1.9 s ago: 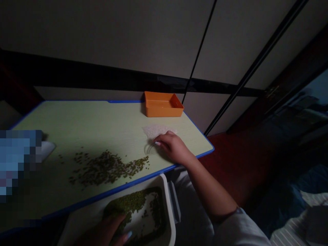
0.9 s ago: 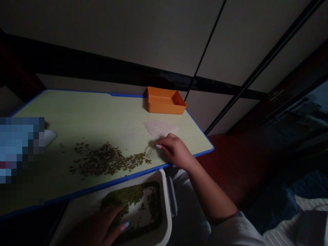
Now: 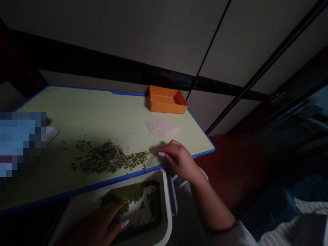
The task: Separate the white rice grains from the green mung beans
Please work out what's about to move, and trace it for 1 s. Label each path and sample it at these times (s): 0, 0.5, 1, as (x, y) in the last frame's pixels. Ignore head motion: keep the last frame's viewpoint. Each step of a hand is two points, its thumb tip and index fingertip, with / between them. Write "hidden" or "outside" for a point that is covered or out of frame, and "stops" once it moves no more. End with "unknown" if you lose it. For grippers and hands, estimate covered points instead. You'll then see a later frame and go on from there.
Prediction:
clear plastic scoop: (153, 159) (154, 145) (154, 150)
right hand: (159, 153)/(151, 154) (163, 143)/(155, 141) (163, 147)/(155, 147)

